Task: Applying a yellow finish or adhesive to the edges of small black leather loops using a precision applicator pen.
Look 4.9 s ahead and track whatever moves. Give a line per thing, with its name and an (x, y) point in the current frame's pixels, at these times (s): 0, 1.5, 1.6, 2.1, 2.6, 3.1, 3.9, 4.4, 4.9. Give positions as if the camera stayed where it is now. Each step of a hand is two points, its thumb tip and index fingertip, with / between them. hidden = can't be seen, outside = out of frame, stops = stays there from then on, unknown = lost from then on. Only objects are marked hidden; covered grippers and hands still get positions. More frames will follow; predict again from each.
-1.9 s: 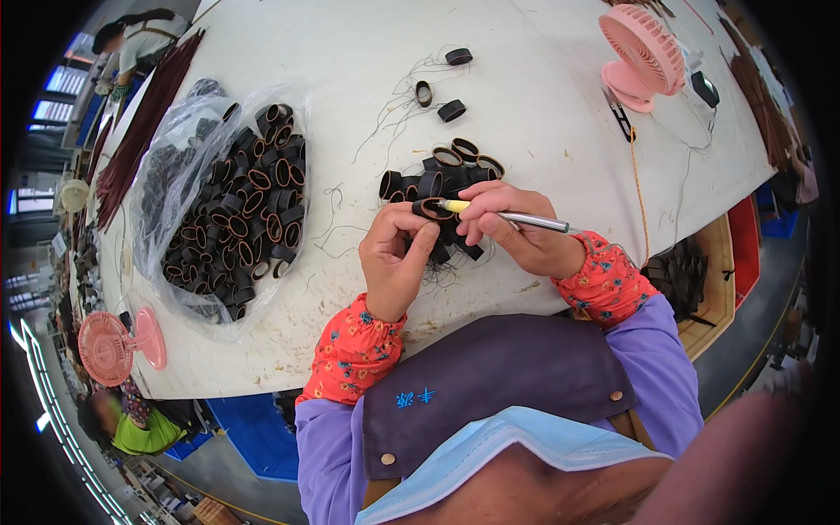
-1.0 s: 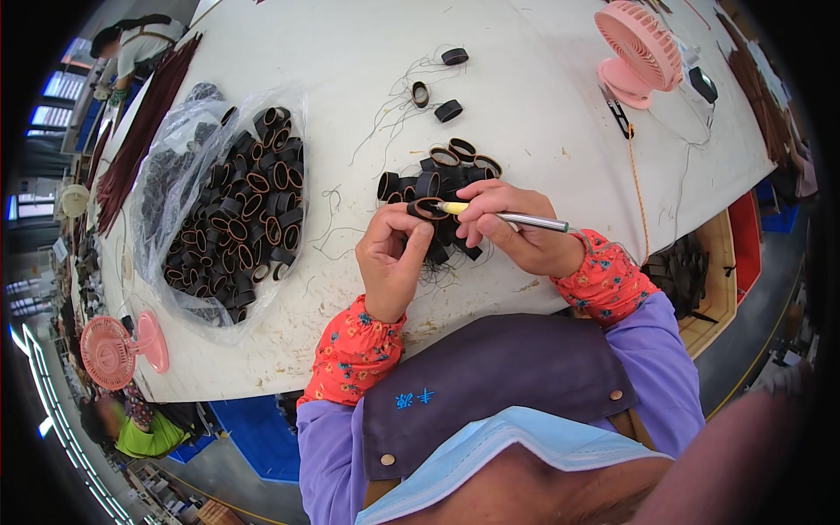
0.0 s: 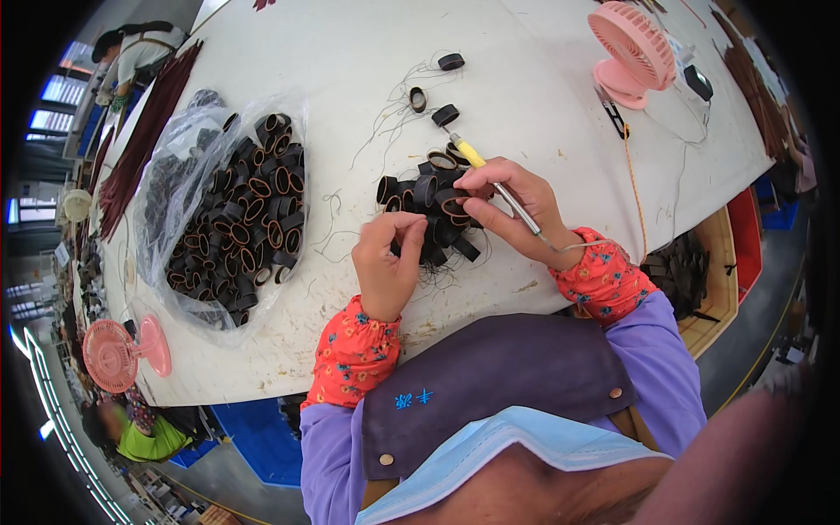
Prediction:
silver pen tool with yellow grip: (493, 182) (481, 208) (482, 207) (480, 219) (486, 208) (510, 177) (498, 205) stops
black leather loop: hidden (449, 223) (449, 223) (449, 227) (453, 215) (460, 215) (441, 237) stops
left hand: (429, 229)/(426, 224) (451, 241)/(434, 199) (451, 241)/(434, 197) (435, 233)/(438, 218) (442, 225)/(443, 221) (445, 224)/(444, 223) (430, 229)/(429, 224) stops
right hand: (473, 207)/(468, 186) (464, 228)/(459, 215) (465, 228)/(460, 215) (470, 235)/(461, 226) (465, 224)/(462, 215) (506, 179)/(478, 148) (496, 200)/(473, 218) (488, 206)/(468, 223) (489, 207)/(469, 224)

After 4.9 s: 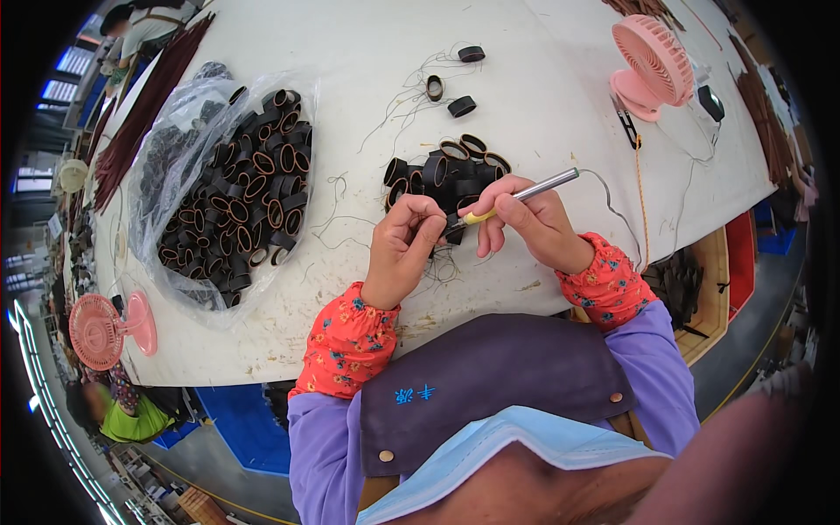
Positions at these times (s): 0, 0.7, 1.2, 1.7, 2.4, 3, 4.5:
silver pen tool with yellow grip: (512, 201) (498, 193) (510, 211) (506, 211) (508, 201) (521, 184) (510, 209)
black leather loop: (451, 227) (465, 206) (472, 216) (470, 213) (471, 210) (447, 230) (448, 236)
left hand: (441, 217)/(440, 213) (444, 212)/(444, 205) (462, 228)/(463, 217) (447, 210)/(447, 207) (438, 207)/(432, 206) (434, 215)/(432, 212) (434, 219)/(431, 216)
right hand: (504, 198)/(481, 213) (482, 213)/(471, 190) (484, 219)/(481, 200) (482, 221)/(481, 204) (495, 213)/(475, 176) (518, 179)/(485, 186) (491, 216)/(469, 222)

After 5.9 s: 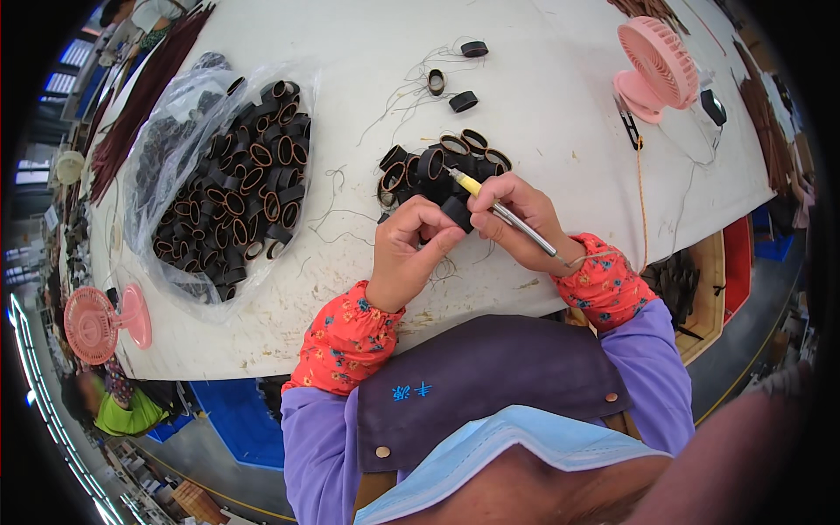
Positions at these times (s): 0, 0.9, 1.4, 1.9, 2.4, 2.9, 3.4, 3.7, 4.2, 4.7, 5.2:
silver pen tool with yellow grip: (500, 210) (522, 198) (509, 216) (510, 214) (495, 196) (496, 197) (530, 189) (520, 213) (531, 206) (545, 183) (496, 194)
black leather loop: (457, 213) (443, 202) (444, 204) (445, 205) (454, 213) (454, 213) (439, 199) (441, 203) (408, 186) hidden hidden
left hand: (458, 233)/(451, 230) (441, 218)/(435, 217) (442, 221)/(437, 218) (441, 221)/(437, 218) (441, 226)/(436, 218) (446, 223)/(450, 209) (429, 209)/(429, 206) (430, 213)/(431, 209) (394, 199)/(389, 195) (470, 233)/(480, 202) (456, 226)/(458, 201)
right hand: (476, 220)/(480, 206) (508, 201)/(486, 197) (488, 219)/(472, 209) (486, 219)/(476, 211) (474, 214)/(468, 194) (473, 215)/(472, 195) (508, 202)/(494, 180) (499, 219)/(481, 210) (512, 212)/(492, 208) (531, 183)/(510, 173) (471, 217)/(471, 191)

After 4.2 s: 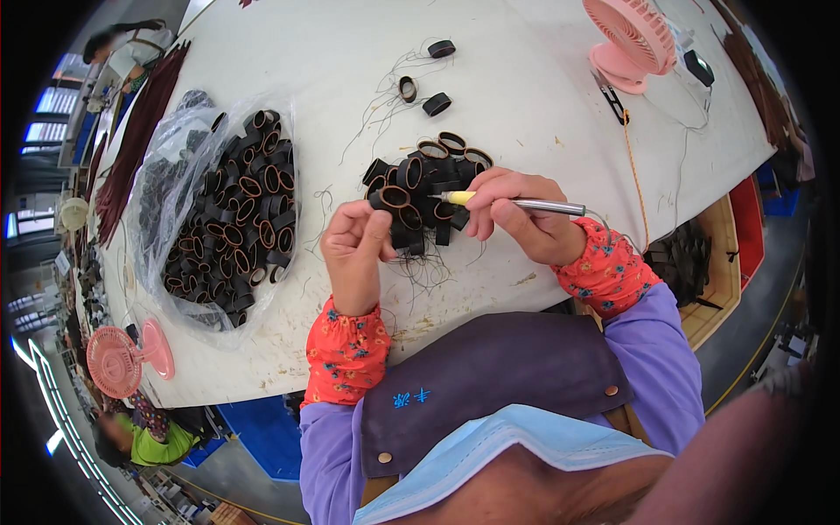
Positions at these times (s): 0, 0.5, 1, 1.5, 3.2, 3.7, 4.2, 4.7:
silver pen tool with yellow grip: (509, 202) (521, 176) (475, 194) (479, 198) (497, 194) (507, 187) (481, 201) (479, 209)
black leather loop: hidden (452, 214) (446, 223) (443, 221) hidden (436, 229) (446, 225) (440, 223)
left hand: (378, 212)/(374, 209) (460, 234)/(465, 203) (442, 230)/(438, 207) (432, 230)/(433, 205) unknown
right hand: (490, 211)/(470, 210) (505, 179)/(484, 171) (453, 221)/(449, 195) (460, 227)/(450, 198) (492, 185)/(472, 210) (485, 198)/(469, 198) (466, 226)/(458, 206) (465, 231)/(453, 216)

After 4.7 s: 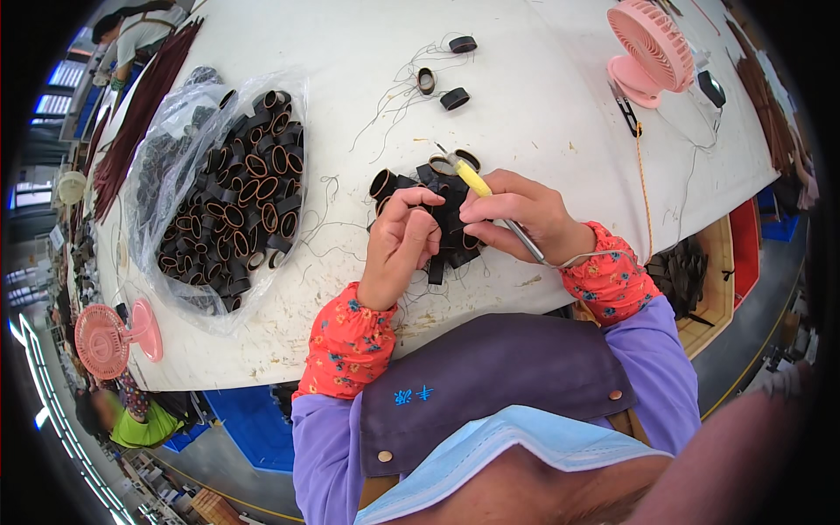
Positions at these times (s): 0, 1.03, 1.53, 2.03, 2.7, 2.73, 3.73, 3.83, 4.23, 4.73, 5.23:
silver pen tool with yellow grip: (493, 206) (514, 196) (509, 199) (512, 201) (510, 201) (513, 200) (487, 194) (485, 193) (486, 186) (518, 195) (515, 197)
black leather loop: (451, 218) (443, 224) (443, 228) (443, 229) (443, 229) (443, 229) (448, 208) (451, 210) (453, 208) (429, 198) (433, 200)
left hand: (431, 214)/(436, 198) (426, 211)/(427, 207) (428, 211)/(429, 210) (426, 212)/(428, 208) (425, 210)/(425, 205) (424, 210)/(425, 204) (454, 229)/(445, 230) (458, 233)/(449, 235) (456, 230)/(449, 225) (433, 216)/(426, 217) (436, 219)/(427, 219)
right hand: (476, 228)/(468, 212) (513, 191)/(487, 201) (502, 199)/(478, 209) (504, 200)/(480, 211) (502, 203)/(477, 212) (503, 202)/(478, 211) (468, 215)/(469, 198) (470, 212)/(470, 197) (479, 202)/(470, 187) (512, 195)/(492, 196) (506, 201)/(487, 202)

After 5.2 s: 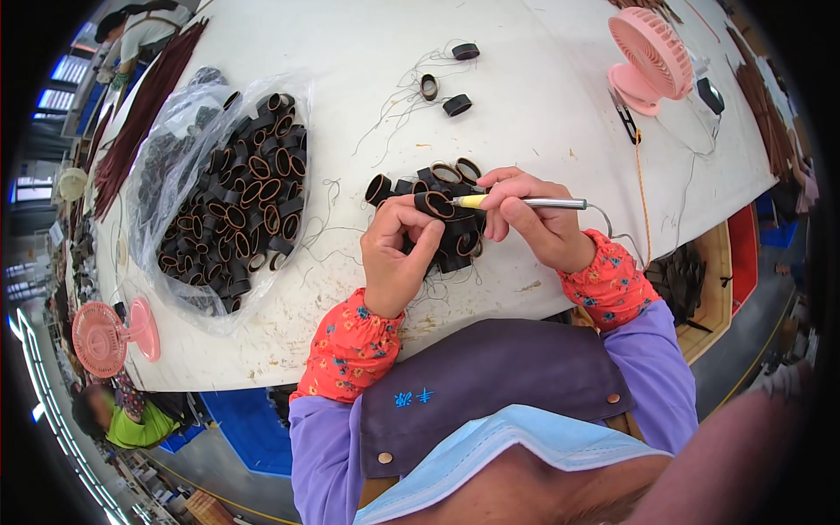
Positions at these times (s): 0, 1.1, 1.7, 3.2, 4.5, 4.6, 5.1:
silver pen tool with yellow grip: (516, 202) (507, 222) (497, 181) (530, 198) (488, 195) (491, 188) (481, 206)
black leather loop: (434, 205) (432, 204) (454, 206) (436, 202) (448, 214) (432, 204) hidden
left hand: (437, 224)/(429, 224) (434, 225)/(428, 225) (440, 223)/(431, 203) (430, 219)/(427, 219) (446, 232)/(438, 208) (427, 220)/(415, 207) (358, 201)/(346, 170)
right hand: (507, 206)/(488, 207) (490, 230)/(481, 224) (479, 210)/(471, 190) (519, 197)/(498, 192) (473, 209)/(470, 198) (473, 206)/(472, 194) (470, 224)/(475, 219)

